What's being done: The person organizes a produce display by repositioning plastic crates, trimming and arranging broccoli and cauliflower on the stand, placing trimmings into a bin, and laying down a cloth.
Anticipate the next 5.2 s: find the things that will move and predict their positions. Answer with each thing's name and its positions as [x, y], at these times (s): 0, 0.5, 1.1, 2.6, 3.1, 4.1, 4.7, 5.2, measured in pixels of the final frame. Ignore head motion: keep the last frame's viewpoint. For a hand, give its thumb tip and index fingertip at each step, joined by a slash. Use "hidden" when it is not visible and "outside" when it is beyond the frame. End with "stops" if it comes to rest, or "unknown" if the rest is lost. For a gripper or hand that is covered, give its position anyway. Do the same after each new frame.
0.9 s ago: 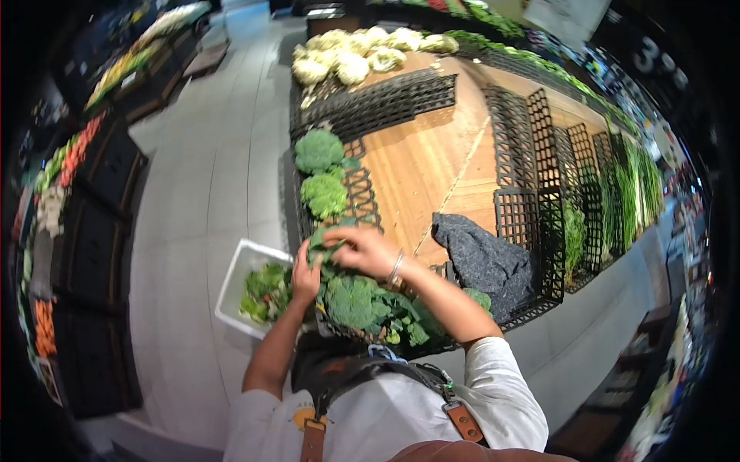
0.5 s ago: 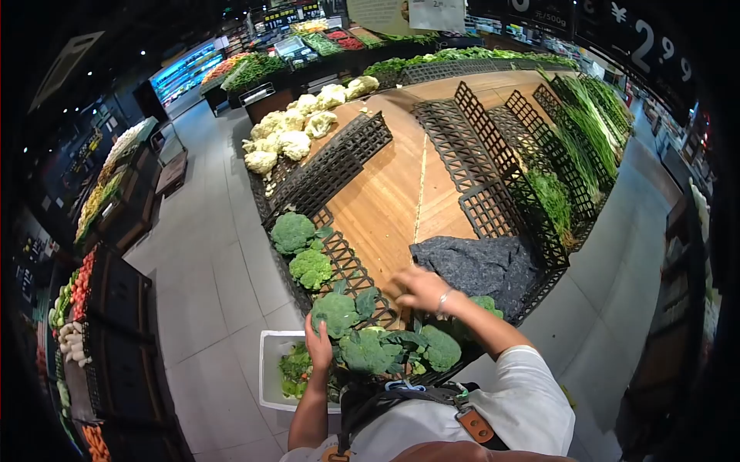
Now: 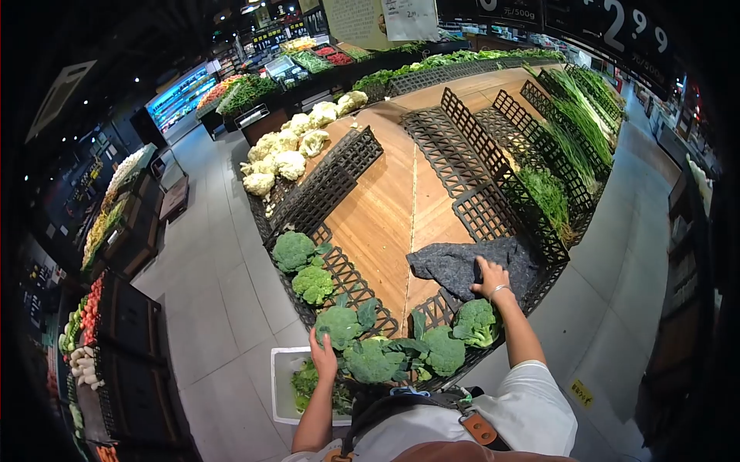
dark gray cloth: [472, 266] [472, 264] [462, 265] [466, 264] [456, 223] [209, 384] [264, 387] [264, 343]
left hand: [326, 335]/[314, 328] [326, 335]/[313, 328] [326, 336]/[312, 329] [313, 384]/[295, 380] outside outside outside outside
right hand: [474, 287]/[481, 256] [474, 282]/[479, 267] [476, 279]/[479, 271] [494, 248]/[495, 249] [494, 184]/[488, 190] [161, 346]/[162, 345] [244, 341]/[247, 349] [265, 328]/[264, 321]

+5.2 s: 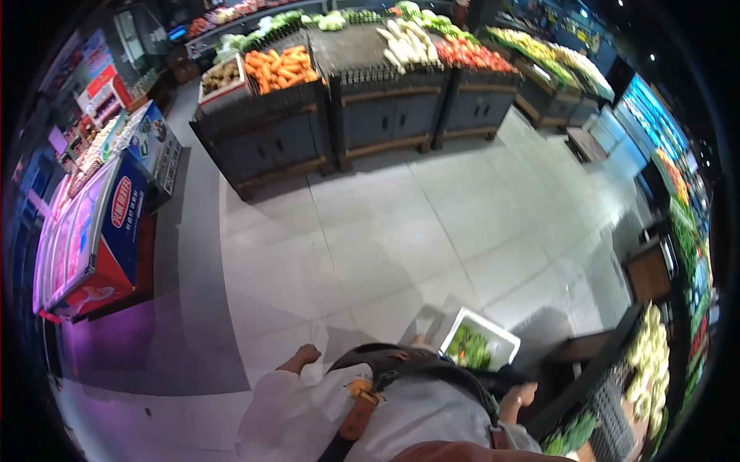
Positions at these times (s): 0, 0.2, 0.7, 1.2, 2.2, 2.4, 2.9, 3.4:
dark gray cloth: [506, 379] [529, 368] hidden hidden [592, 249] [599, 244] [612, 234] [631, 206]
left hand: [320, 352]/[315, 352] [375, 312]/[370, 311] [403, 230]/[396, 232] [446, 219]/[440, 220] [540, 175]/[535, 175] [560, 170]/[557, 170] [573, 167]/[568, 167] [589, 160]/[586, 160]
right hand: [523, 388]/[529, 387] [553, 376]/[544, 382] [559, 333]/[556, 337] [564, 316]/[558, 322] [604, 265]/[601, 269] [603, 259]/[601, 262] [618, 238]/[617, 240] [636, 218]/[635, 220]

